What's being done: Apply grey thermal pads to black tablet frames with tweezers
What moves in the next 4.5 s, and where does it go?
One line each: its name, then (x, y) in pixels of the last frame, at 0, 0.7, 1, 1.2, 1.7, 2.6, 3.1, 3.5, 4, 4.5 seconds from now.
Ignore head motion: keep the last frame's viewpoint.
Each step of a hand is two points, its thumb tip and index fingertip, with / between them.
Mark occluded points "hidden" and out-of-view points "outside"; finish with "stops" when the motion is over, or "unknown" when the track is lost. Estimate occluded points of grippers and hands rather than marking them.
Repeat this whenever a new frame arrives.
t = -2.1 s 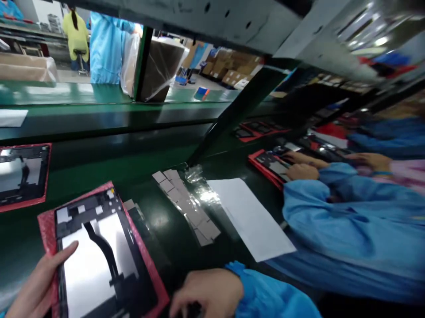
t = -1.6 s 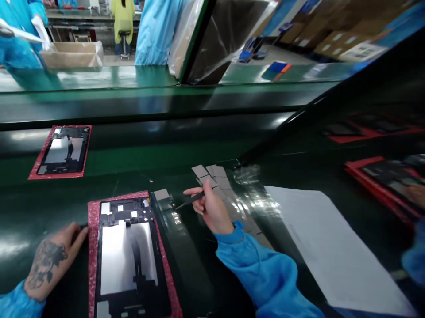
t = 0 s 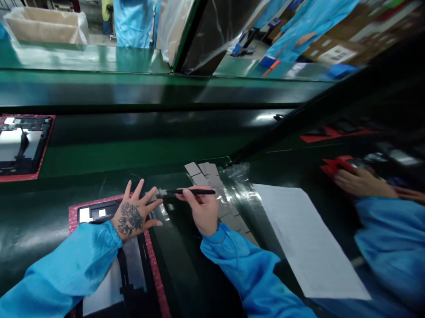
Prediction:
black tweezers: (189, 192) (144, 214) (144, 214) (144, 214) (175, 200) (178, 208) (140, 209) (128, 213) (130, 213) (146, 210)
small grey thermal pad: (160, 193) (120, 220) (120, 221) (120, 220) (121, 219) hidden hidden hidden hidden hidden
left hand: (164, 224)/(164, 201) (115, 234)/(115, 214) (115, 235)/(116, 214) (115, 234)/(116, 214) (116, 235)/(122, 220) (155, 225)/(157, 206) (91, 223)/(98, 209) (95, 231)/(101, 216) (95, 231)/(102, 216) (105, 235)/(108, 214)
right hand: (183, 189)/(186, 189) (136, 210)/(143, 212) (135, 211)/(142, 214) (135, 211)/(142, 214) (166, 198)/(172, 198) (170, 202)/(176, 201) (133, 205)/(141, 207) (118, 211)/(128, 213) (121, 211)/(130, 212) (137, 206)/(145, 208)

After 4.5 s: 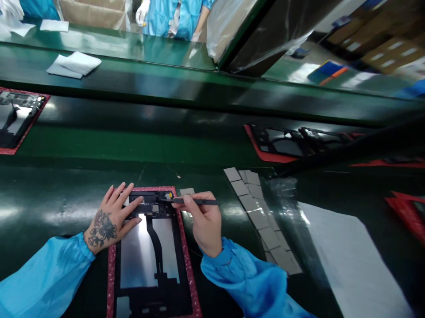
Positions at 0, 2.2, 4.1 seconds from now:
black tablet frame on red bubble wrap: (279, 142) (260, 128) (171, 128)
right hand: (185, 195)/(188, 199) (224, 131)/(229, 129) (195, 130)/(203, 133)

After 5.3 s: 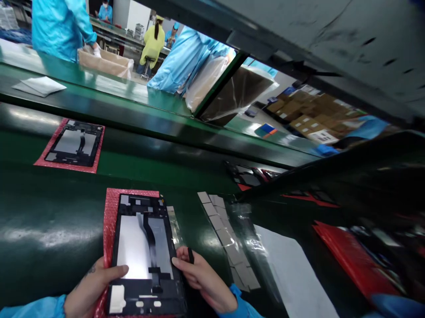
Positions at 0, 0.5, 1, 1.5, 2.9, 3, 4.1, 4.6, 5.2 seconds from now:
black tablet frame on red bubble wrap: (143, 252) (143, 250) (135, 256) stops
black tweezers: (191, 255) (192, 253) (211, 242) (196, 204) (191, 211) (193, 213) (168, 221) (168, 221) (189, 215)
left hand: (133, 267)/(126, 257) (126, 256)/(126, 256) (124, 272)/(125, 266) (142, 253)/(151, 244) (175, 237)/(173, 219) (176, 237)/(174, 218) (137, 240)/(143, 234) (138, 238)/(144, 233) (140, 237)/(146, 229)
right hand: (171, 258)/(180, 261) (172, 257)/(174, 261) (192, 234)/(188, 248) (193, 203)/(187, 202) (186, 209)/(189, 211) (188, 209)/(191, 211) (159, 217)/(163, 223) (159, 217)/(162, 222) (181, 209)/(183, 211)

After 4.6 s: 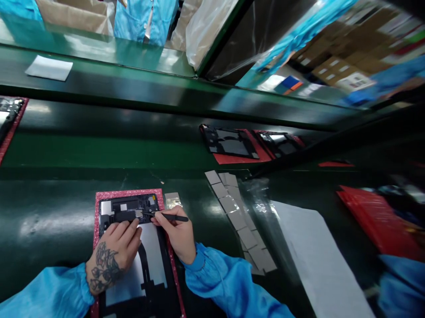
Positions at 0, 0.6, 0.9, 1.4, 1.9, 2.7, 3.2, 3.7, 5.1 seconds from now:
black tablet frame on red bubble wrap: (135, 256) (135, 256) (135, 256) (135, 256) (135, 256) (135, 256) (135, 256) (135, 256) (112, 256)
black tweezers: (168, 216) (192, 207) (206, 188) (201, 187) (202, 195) (202, 195) (153, 205) (152, 204) (169, 271)
left hand: (135, 239)/(142, 230) (137, 238)/(144, 226) (162, 228)/(166, 212) (178, 222)/(176, 198) (178, 222)/(177, 198) (139, 209)/(143, 191) (114, 216)/(120, 204) (115, 218)/(120, 204) unknown
right hand: (156, 213)/(162, 217) (183, 202)/(185, 202) (204, 185)/(203, 186) (193, 186)/(197, 186) (193, 194)/(193, 193) (195, 190)/(197, 193) (140, 202)/(147, 204) (139, 202)/(147, 204) (160, 293)/(160, 275)

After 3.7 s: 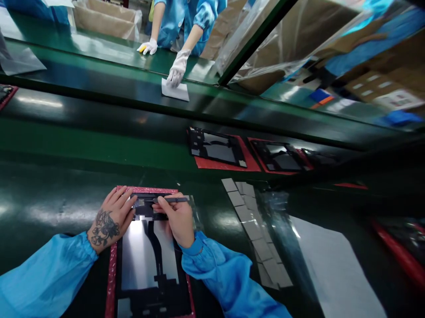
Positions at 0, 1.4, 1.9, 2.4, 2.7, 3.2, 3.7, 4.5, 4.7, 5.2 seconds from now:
black tablet frame on red bubble wrap: (149, 255) (142, 252) (106, 138) (109, 124) (92, 115) stops
black tablet frame on red bubble wrap: (217, 149) (217, 149) (196, 140) (196, 137) (197, 136) (187, 145) (182, 144) (142, 235) (144, 237) (149, 243)
black tweezers: (170, 200) (186, 262) hidden hidden hidden hidden hidden (251, 236) (233, 208) (213, 189)
right hand: (158, 197)/(164, 200) (179, 279)/(176, 266) (222, 149)/(226, 152) (219, 144)/(229, 148) (229, 143)/(237, 146) (215, 150)/(223, 154) (200, 152)/(214, 151) (274, 211)/(234, 234) (249, 199)/(220, 206) (211, 187)/(208, 186)

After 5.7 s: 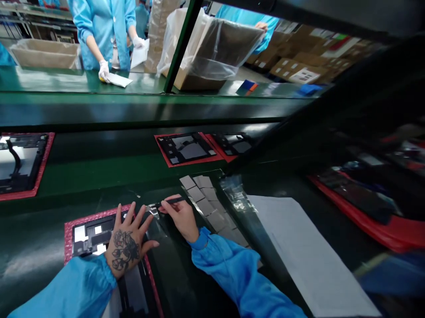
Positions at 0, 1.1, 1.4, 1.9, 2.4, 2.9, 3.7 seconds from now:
black tweezers: (169, 202) (142, 227) (141, 227) (141, 226) (172, 205) (165, 203) (130, 223)
left hand: (161, 242)/(154, 217) (111, 266)/(122, 258) (112, 267)/(121, 259) (114, 267)/(122, 255) (133, 253)/(135, 236) (155, 243)/(148, 218) (86, 249)/(90, 230)
right hand: (162, 203)/(163, 204) (133, 227)/(141, 225) (131, 227)/(140, 225) (129, 227)/(139, 225) (166, 204)/(171, 201) (158, 203)/(162, 203) (119, 222)/(128, 222)

